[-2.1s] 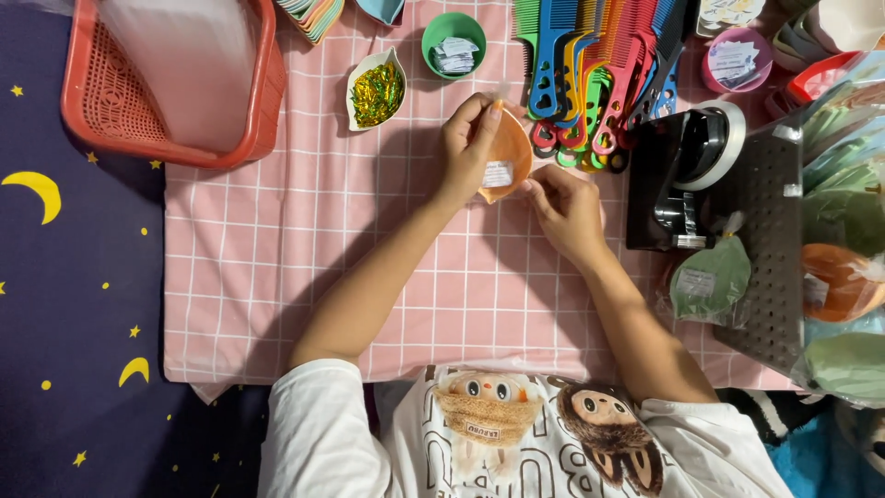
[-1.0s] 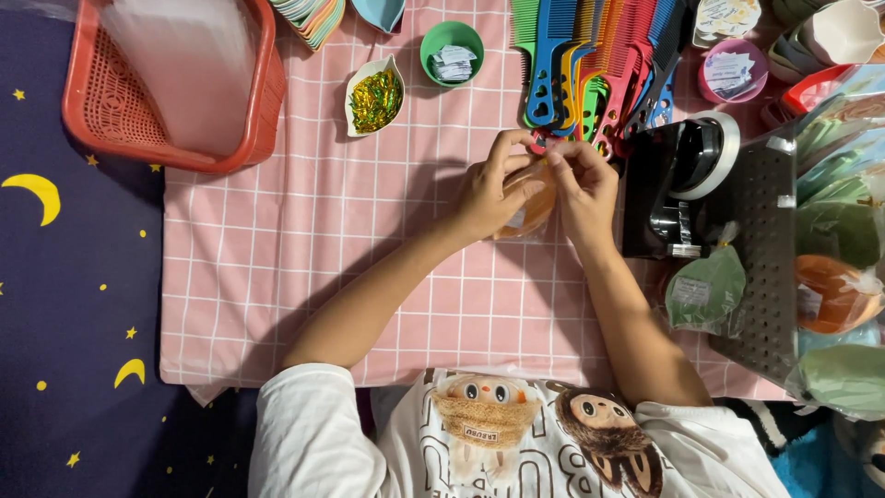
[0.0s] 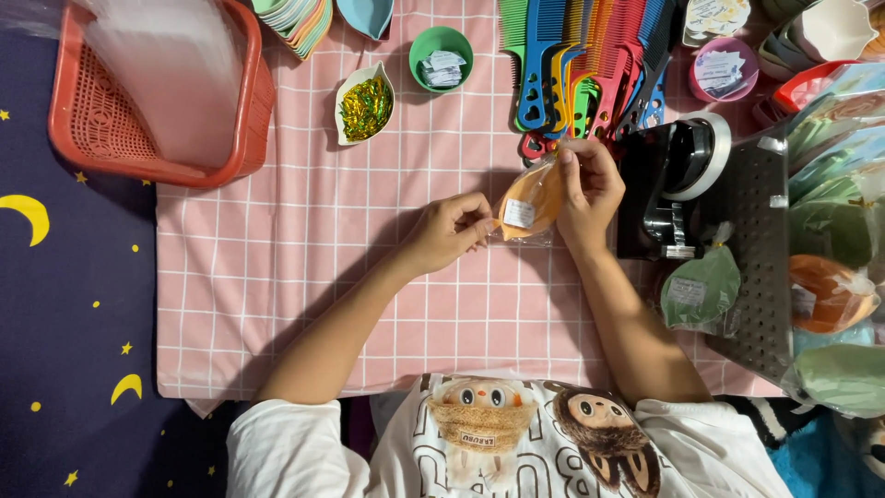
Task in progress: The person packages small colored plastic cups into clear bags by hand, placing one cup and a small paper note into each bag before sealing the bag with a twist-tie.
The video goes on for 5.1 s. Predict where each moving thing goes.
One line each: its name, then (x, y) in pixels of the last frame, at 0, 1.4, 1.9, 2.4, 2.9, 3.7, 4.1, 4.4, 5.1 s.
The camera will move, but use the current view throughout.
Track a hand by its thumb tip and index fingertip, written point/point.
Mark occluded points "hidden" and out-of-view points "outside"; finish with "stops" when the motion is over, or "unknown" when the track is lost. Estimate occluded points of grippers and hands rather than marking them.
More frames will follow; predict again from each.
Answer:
orange leaf-shaped cup in clear bag: (532, 199) (523, 217) (526, 234) (525, 230) (520, 224) stops
left hand: (495, 222)/(490, 227) (540, 173)/(542, 163) (537, 185)/(537, 180) (534, 185)/(534, 180) (527, 176)/(526, 175) (527, 170)/(523, 170) (536, 176)/(525, 173) (528, 172)/(522, 169) (525, 171)/(524, 170)
right hand: (566, 146)/(560, 144) (553, 155)/(549, 159) (554, 161)/(551, 172) (563, 163)/(555, 178) (533, 171)/(541, 162) (535, 175)/(554, 146) (537, 176)/(556, 147) (535, 172)/(555, 145) (531, 169)/(543, 156)

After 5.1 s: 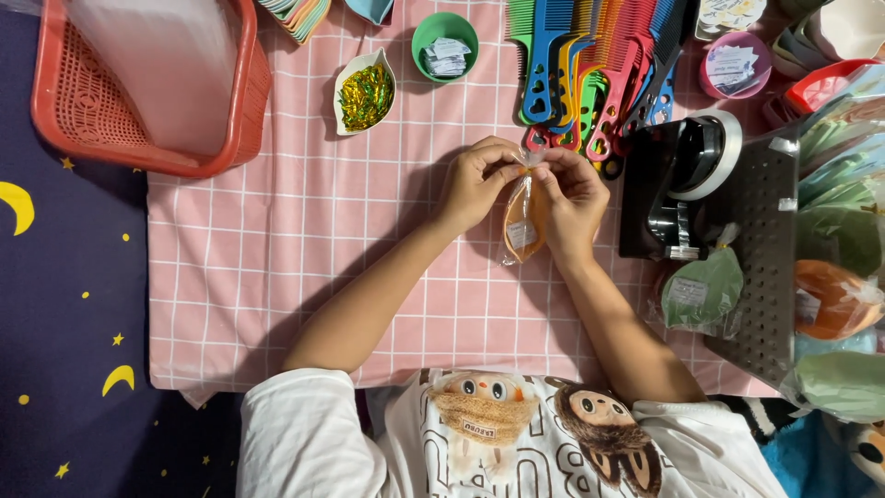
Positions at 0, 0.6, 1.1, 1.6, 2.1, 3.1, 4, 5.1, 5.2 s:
orange leaf-shaped cup in clear bag: (524, 219) (520, 219) (517, 222) (521, 225) (515, 226) (512, 223) (505, 228) (511, 226) (511, 224)
right hand: (534, 164)/(546, 150) (535, 169)/(558, 150) (534, 158)/(534, 157) (547, 163)/(543, 172) (550, 166)/(545, 172) (524, 173)/(555, 157) (516, 180)/(546, 158) (546, 160)/(545, 164) (551, 161)/(547, 165)

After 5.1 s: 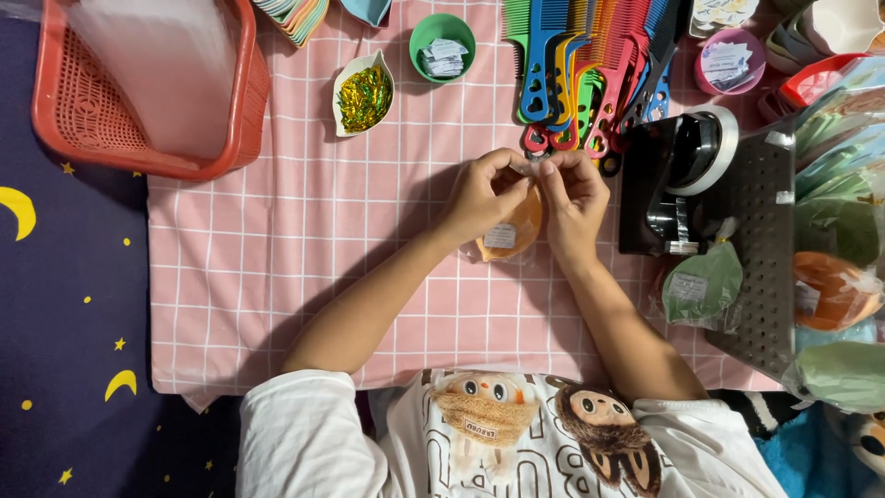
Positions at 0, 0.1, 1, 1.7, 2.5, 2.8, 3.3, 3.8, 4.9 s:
orange leaf-shaped cup in clear bag: (512, 224) (512, 222) (515, 214) (539, 164) (530, 138) (501, 144) (510, 145) (530, 145) (521, 178)
left hand: (532, 181)/(537, 171) (534, 179)/(538, 171) (517, 155)/(516, 159) (512, 193)/(505, 168) (521, 156)/(523, 128) (509, 158)/(500, 133) (504, 156)/(497, 126) (510, 180)/(503, 158) (497, 160)/(496, 129)
right hand: (546, 158)/(545, 162) (551, 159)/(547, 163) (554, 156)/(554, 152) (559, 155)/(574, 146) (523, 184)/(539, 187) (543, 177)/(544, 171) (554, 162)/(552, 154) (553, 164)/(560, 142) (535, 171)/(539, 143)

